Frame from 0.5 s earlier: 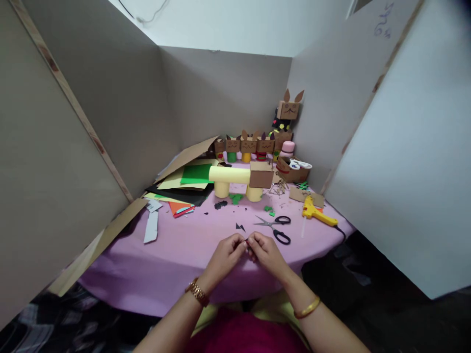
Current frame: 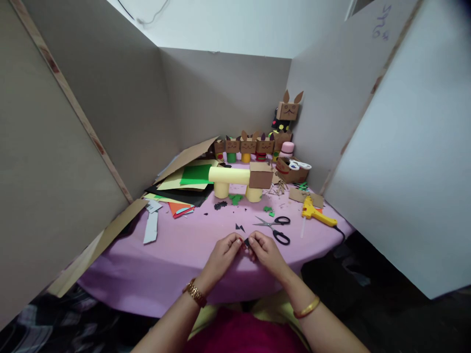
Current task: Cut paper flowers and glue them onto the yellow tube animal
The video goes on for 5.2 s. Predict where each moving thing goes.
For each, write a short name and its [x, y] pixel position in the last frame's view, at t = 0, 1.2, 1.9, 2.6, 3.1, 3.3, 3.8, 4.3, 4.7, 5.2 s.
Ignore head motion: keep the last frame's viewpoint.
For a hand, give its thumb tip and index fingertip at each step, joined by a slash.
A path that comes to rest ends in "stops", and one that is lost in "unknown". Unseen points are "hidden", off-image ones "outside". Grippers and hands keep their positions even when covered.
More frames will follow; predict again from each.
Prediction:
left hand: [242, 240]/[246, 247] [244, 247]/[248, 251] [245, 246]/[247, 244] [244, 245]/[246, 248] [243, 249]/[245, 254] [244, 248]/[245, 252] [245, 250]/[246, 256] [245, 251]/[245, 259] [247, 251]/[248, 259] [245, 247]/[249, 253]
right hand: [248, 237]/[250, 248] [247, 244]/[250, 250] [249, 242]/[250, 250] [248, 244]/[248, 249] [248, 246]/[247, 243] [247, 248]/[247, 248] [248, 247]/[247, 250] stops

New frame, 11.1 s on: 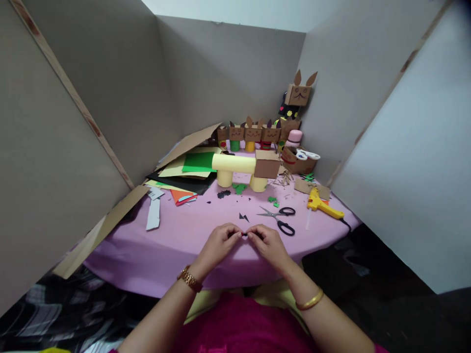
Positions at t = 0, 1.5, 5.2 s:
small black paper piece: [244, 234] [245, 236] [237, 221]
left hand: [241, 234]/[244, 238] [244, 236]/[246, 244] [234, 220]/[237, 227]
right hand: [250, 234]/[245, 236] [249, 237]/[244, 238] [247, 248]/[246, 257]

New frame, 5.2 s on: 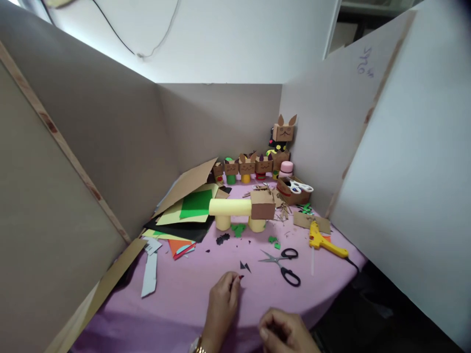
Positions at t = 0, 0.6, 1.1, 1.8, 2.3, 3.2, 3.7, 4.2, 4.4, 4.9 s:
left hand: [238, 277]/[242, 284] [242, 276]/[246, 287] [243, 278]/[247, 283] [246, 273]/[249, 289] [247, 275]/[248, 292] [247, 277]/[248, 292] [248, 277]/[249, 283] [245, 274]/[246, 281] stops
right hand: [255, 319]/[255, 328] [246, 275]/[248, 286] [248, 278]/[248, 289] [252, 280]/[248, 290] [251, 281]/[247, 277] [252, 279]/[247, 277] [254, 278]/[248, 280] [251, 278]/[245, 278] [250, 280]/[246, 284] [249, 278]/[249, 290]

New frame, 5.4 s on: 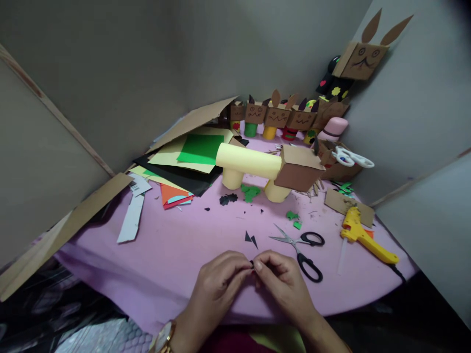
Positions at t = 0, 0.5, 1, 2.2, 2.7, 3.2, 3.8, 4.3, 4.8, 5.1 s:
small black paper piece: [252, 264] [250, 272] [250, 274] [251, 275] [251, 274] [251, 273] [251, 273] [251, 273] [251, 273] hidden
left hand: [247, 272]/[255, 271] [247, 286]/[256, 283] [245, 295]/[252, 284] [249, 278]/[252, 280] [247, 278]/[252, 283] [245, 277]/[249, 283] [247, 274]/[246, 283] [246, 273]/[244, 283] [246, 275]/[249, 275] [244, 285]/[251, 274]
right hand: [255, 263]/[254, 276] [257, 273]/[254, 280] [267, 285]/[251, 278] [258, 279]/[252, 278] [257, 274]/[253, 283] stops

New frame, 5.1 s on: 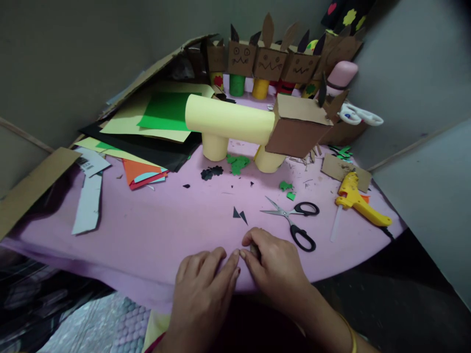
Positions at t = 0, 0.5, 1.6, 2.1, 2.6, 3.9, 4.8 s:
small black paper piece: hidden hidden [235, 254] [238, 238] [241, 237] [222, 233] [210, 231]
black-handled scissors: [292, 218] [292, 218] [292, 218] [292, 218] [292, 218] [288, 217] [254, 234]
left hand: [230, 267]/[238, 254] [225, 276]/[236, 258] [227, 270]/[232, 253] [236, 238]/[242, 243] [238, 240]/[242, 247] [223, 239]/[221, 248] [211, 235]/[213, 243]
right hand: [245, 250]/[244, 248] [245, 249]/[243, 246] [243, 252]/[237, 254] [243, 241]/[241, 245] [244, 239]/[244, 245] [296, 232]/[286, 213] [268, 250]/[250, 238]

